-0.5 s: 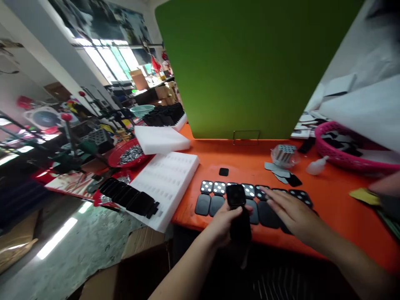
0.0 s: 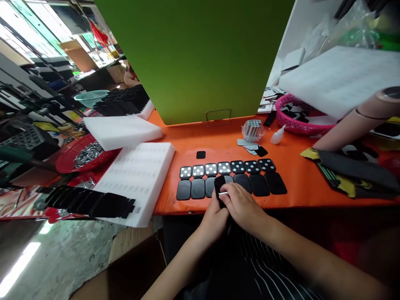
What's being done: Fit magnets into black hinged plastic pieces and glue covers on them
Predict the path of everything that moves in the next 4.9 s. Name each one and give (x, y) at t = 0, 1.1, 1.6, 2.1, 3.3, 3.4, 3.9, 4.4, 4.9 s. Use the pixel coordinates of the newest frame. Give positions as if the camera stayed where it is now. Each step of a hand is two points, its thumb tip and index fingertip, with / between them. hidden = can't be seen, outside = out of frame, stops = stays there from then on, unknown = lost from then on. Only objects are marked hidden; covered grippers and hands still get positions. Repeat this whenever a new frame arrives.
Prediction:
black hinged plastic piece: (221, 190) (216, 191) (218, 191) (218, 186) (217, 191) (217, 191) (214, 193) (212, 192) (210, 194)
silver stack of magnets: (223, 193) (223, 181) (219, 191) (219, 189) (218, 199) (218, 199) (218, 190) (220, 186) (212, 188)
left hand: (229, 206)/(225, 185) (217, 190)/(221, 187) (224, 202)/(222, 187) (228, 200)/(228, 190) (221, 204)/(223, 188) (223, 207)/(227, 195) (218, 193)/(220, 189) (218, 193)/(217, 186) (217, 194)/(217, 186)
right hand: (223, 195)/(221, 193) (225, 184)/(221, 190) (220, 193)/(223, 198) (212, 193)/(221, 195) (215, 201)/(216, 199) (215, 202)/(215, 200) (221, 189)/(217, 188) (222, 182)/(219, 185) (217, 188)/(214, 186)

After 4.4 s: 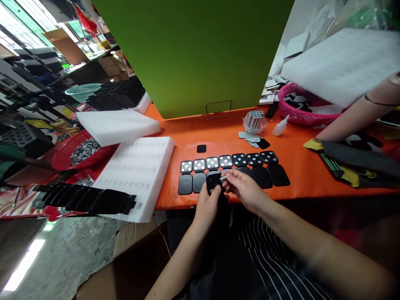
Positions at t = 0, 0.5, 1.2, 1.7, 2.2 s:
silver stack of magnets: (223, 179) (215, 181) (216, 189) (216, 185) (216, 182)
left hand: (221, 186)/(220, 179) (220, 187)/(220, 179) (217, 194)/(219, 178) (220, 193)/(220, 181) (217, 190)/(219, 176)
right hand: (225, 175)/(221, 178) (220, 181)/(217, 179) (218, 191)/(213, 188) (218, 182)/(216, 182) (219, 184)/(216, 182)

